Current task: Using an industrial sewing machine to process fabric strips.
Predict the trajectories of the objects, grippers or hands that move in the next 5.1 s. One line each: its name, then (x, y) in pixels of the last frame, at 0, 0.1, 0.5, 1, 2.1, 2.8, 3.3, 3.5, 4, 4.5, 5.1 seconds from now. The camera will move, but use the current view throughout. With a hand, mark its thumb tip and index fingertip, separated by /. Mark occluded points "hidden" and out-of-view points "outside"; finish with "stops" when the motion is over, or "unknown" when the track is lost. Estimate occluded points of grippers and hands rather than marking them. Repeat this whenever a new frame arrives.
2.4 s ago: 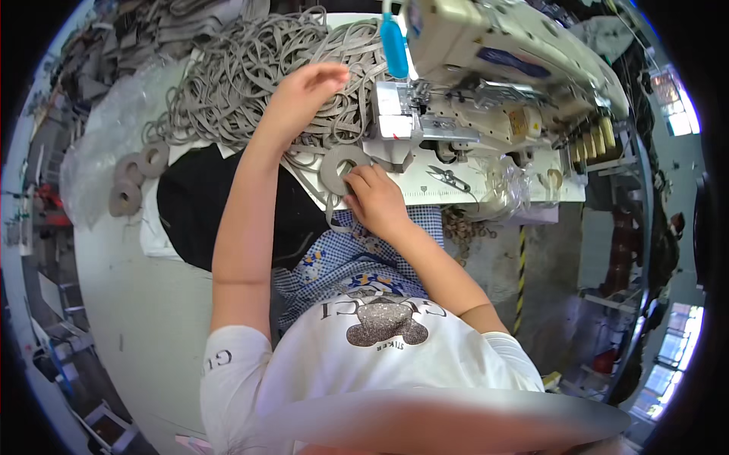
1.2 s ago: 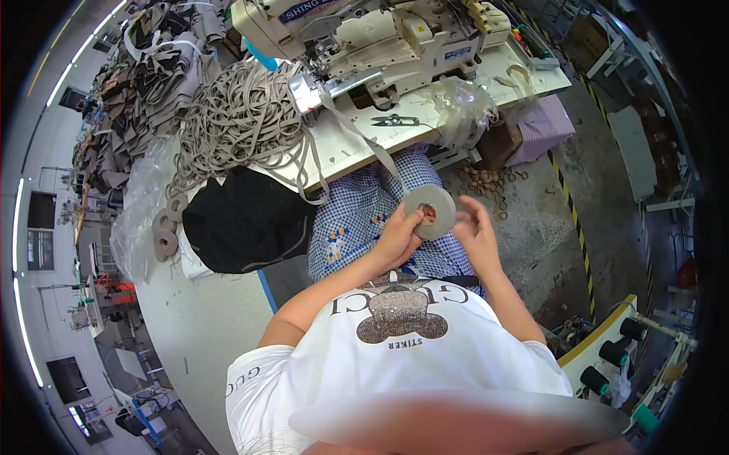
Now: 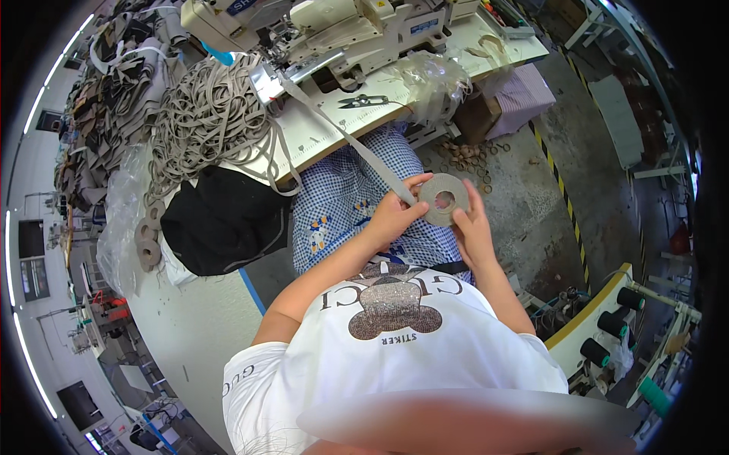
roll of grey fabric tape: (443, 199) (442, 201) (459, 210) (465, 199) hidden hidden hidden hidden hidden hidden hidden
long grey fabric strip: (370, 157) (372, 159) (374, 151) (376, 150) (435, 211) (396, 213) (346, 154) (372, 157) (342, 171) (332, 162) (323, 117)
left hand: (430, 203)/(428, 176) (429, 204)/(427, 179) (421, 189)/(428, 182) (423, 187)/(431, 175) (361, 181)/(371, 184) (376, 193)/(387, 198) (376, 163)/(389, 167) (347, 141)/(363, 143) (253, 157)/(269, 152) (330, 173)/(343, 179) (247, 70)/(254, 77)
right hand: (461, 208)/(469, 186) (448, 212)/(444, 197) (459, 216)/(466, 203) (470, 208)/(468, 197) unknown

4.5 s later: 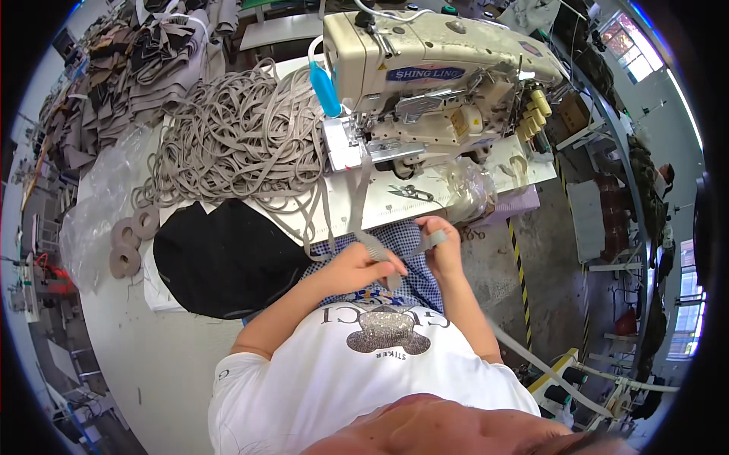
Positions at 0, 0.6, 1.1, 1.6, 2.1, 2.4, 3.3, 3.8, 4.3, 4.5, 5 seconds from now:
long grey fabric strip: (370, 241) (369, 190) (372, 169) (371, 165) (371, 168) (370, 165) (371, 165) (376, 164) stops
left hand: (396, 269)/(399, 273) (320, 115)/(318, 124) (355, 110)/(363, 112) (354, 109)/(354, 106) (350, 114)/(351, 103) (352, 109)/(354, 105) (354, 105)/(362, 104) (359, 101)/(365, 104) stops
right hand: (430, 223)/(420, 225) (417, 234)/(417, 215) (378, 176)/(368, 183) (375, 174)/(361, 184) (372, 174)/(359, 186) (374, 173)/(360, 185) (375, 172)/(363, 182) (378, 171)/(364, 180) stops

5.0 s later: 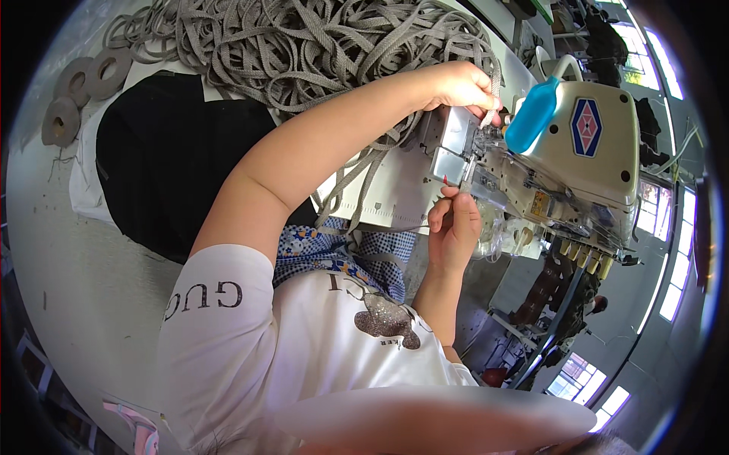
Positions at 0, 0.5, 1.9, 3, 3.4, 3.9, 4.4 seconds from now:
left hand: (498, 105)/(495, 109) (489, 115)/(503, 106) (500, 86)/(498, 89) (497, 67)/(497, 71) (495, 60)/(494, 71) stops

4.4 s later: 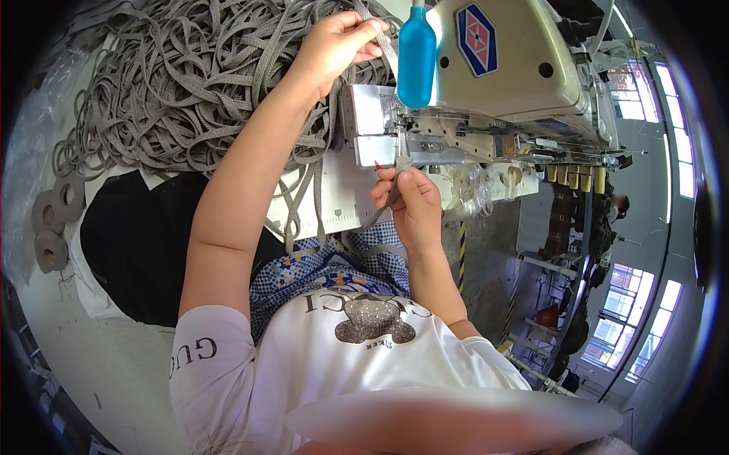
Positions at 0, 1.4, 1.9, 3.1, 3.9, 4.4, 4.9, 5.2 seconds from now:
long grey fabric strip: (403, 162) (406, 169) (394, 201) (394, 168) (399, 165) (385, 158) stops
left hand: (377, 26)/(385, 30) (267, 141)/(280, 134) (386, 198)/(386, 192) (380, 89)/(370, 68) (376, 99)/(363, 79) (368, 79)/(368, 67) stops
right hand: (407, 172)/(384, 175) (395, 183)/(384, 185) (397, 210)/(397, 197) (411, 175)/(405, 166) (429, 167)/(413, 171) (410, 169)/(398, 165) (414, 167)/(399, 166) (415, 166)/(398, 167)

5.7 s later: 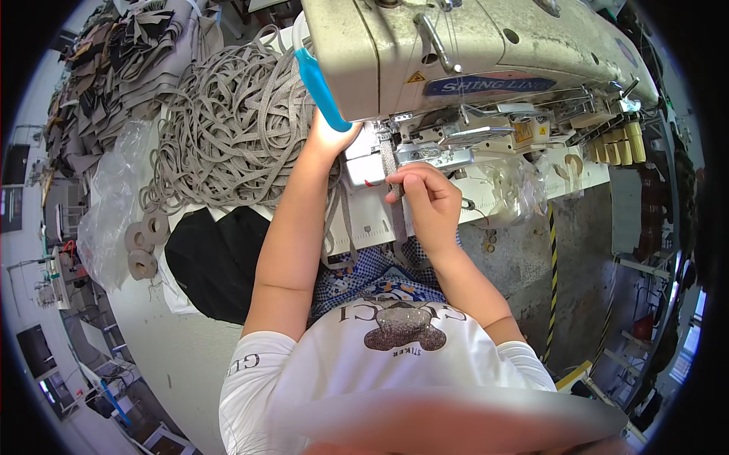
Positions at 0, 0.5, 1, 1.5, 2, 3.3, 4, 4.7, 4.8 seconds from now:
long grey fabric strip: (390, 168) (391, 166) (390, 164) (390, 162) (393, 171) (394, 177) (398, 188) (402, 173) (401, 174)
left hand: (366, 104)/(361, 83) (365, 102)/(362, 82) (364, 98)/(364, 82) (363, 97)/(363, 81) (368, 97)/(365, 74) (381, 102)/(374, 85) (350, 83)/(344, 67) (342, 56)/(341, 46) (336, 59)/(331, 47)
right hand: (411, 176)/(395, 180) (411, 175)/(395, 177) (406, 177)/(393, 172) (403, 172)/(391, 164) (406, 166)/(392, 156) (406, 174)/(395, 163) (425, 200)/(418, 193) (402, 189)/(389, 189) (402, 188)/(390, 190)

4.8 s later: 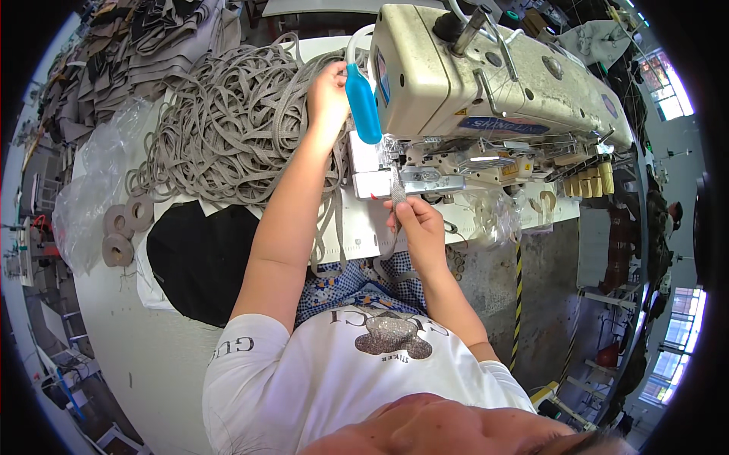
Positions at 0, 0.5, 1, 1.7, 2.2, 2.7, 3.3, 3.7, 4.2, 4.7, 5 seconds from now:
long grey fabric strip: (398, 193) (398, 193) (397, 191) (394, 205) (389, 210) (387, 201) (389, 207) (388, 199) (391, 196) (398, 191) (399, 190)
left hand: (353, 79)/(349, 66) (302, 86)/(290, 71) (351, 132)/(349, 122) (378, 122)/(379, 101) (377, 129)/(375, 107) (374, 132)/(377, 111) (379, 125)/(379, 112) (377, 126)/(376, 104) (375, 124)/(376, 112) (385, 122)/(391, 106) (388, 110)/(393, 108)
right hand: (399, 206)/(387, 207) (406, 201)/(394, 204) (397, 199)/(382, 207) (394, 222)/(387, 223) (389, 231)/(378, 236) (382, 215)/(370, 225) (386, 228)/(375, 236) (384, 214)/(372, 220) (386, 208)/(373, 212) (397, 201)/(379, 211) (401, 199)/(383, 208)

